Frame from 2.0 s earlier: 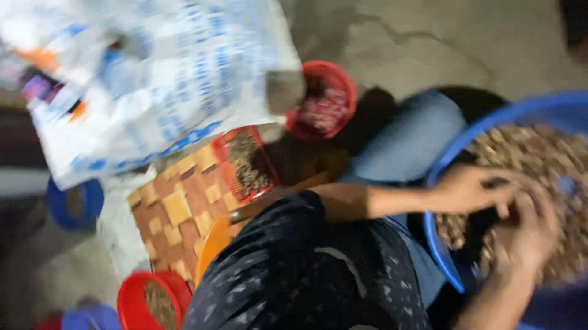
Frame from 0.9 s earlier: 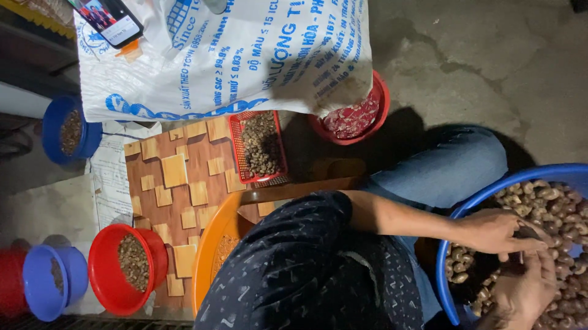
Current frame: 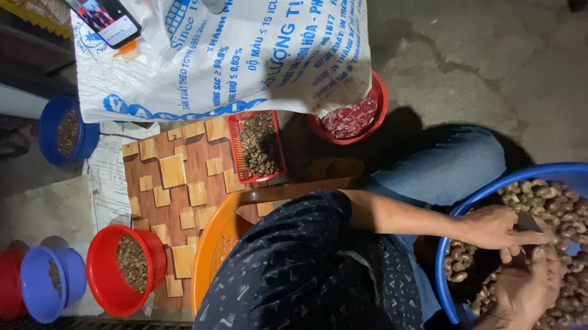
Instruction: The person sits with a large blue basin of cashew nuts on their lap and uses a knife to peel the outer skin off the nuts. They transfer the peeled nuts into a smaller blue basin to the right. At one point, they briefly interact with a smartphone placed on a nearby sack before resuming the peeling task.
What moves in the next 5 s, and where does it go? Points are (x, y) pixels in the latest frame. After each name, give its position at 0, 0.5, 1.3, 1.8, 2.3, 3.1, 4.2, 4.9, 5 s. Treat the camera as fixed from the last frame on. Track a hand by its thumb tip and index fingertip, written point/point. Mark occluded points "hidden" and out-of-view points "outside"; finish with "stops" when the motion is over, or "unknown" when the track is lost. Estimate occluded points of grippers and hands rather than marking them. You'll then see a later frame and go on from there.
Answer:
small dark knife: (527, 223) (524, 225) (522, 220) (490, 268) (473, 265) (557, 219) (535, 220) (549, 218) (548, 220)
brown cashew nut: hidden hidden (546, 244) outside hidden hidden hidden hidden hidden
brown cashew nut: hidden hidden hidden hidden hidden hidden (537, 245) (549, 240) (545, 242)
left hand: (540, 237)/(552, 239) (545, 237)/(516, 255) (546, 232)/(550, 230) (499, 283)/(496, 285) (477, 280)/(458, 276) (574, 229)/(569, 232) (557, 241)/(563, 242) (573, 239)/(581, 240) (573, 242)/(582, 245)
right hand: (534, 249)/(539, 239) (536, 243)/(541, 233) (538, 253)/(545, 244) outside outside (552, 298)/(567, 296) (527, 246)/(530, 244) (547, 246)/(551, 242) (548, 247)/(552, 244)

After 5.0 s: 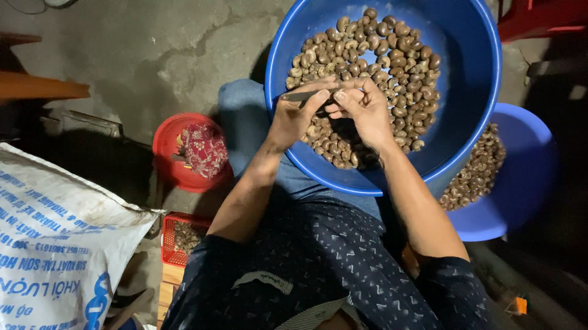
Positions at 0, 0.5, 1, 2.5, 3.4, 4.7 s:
right hand: (339, 94)/(342, 85) (341, 94)/(343, 88) (343, 93)/(340, 89) (342, 94)/(334, 79) (507, 146)/(529, 139) (345, 92)/(346, 80)

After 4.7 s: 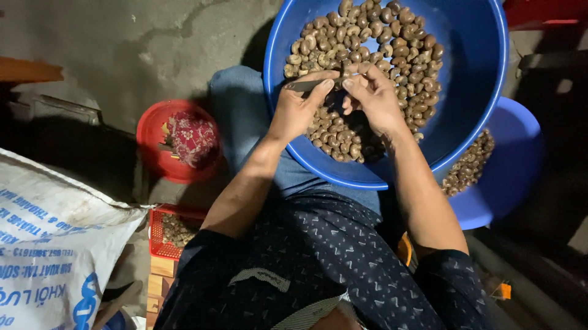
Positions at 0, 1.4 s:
right hand: (347, 84)/(348, 70) (336, 91)/(345, 72)

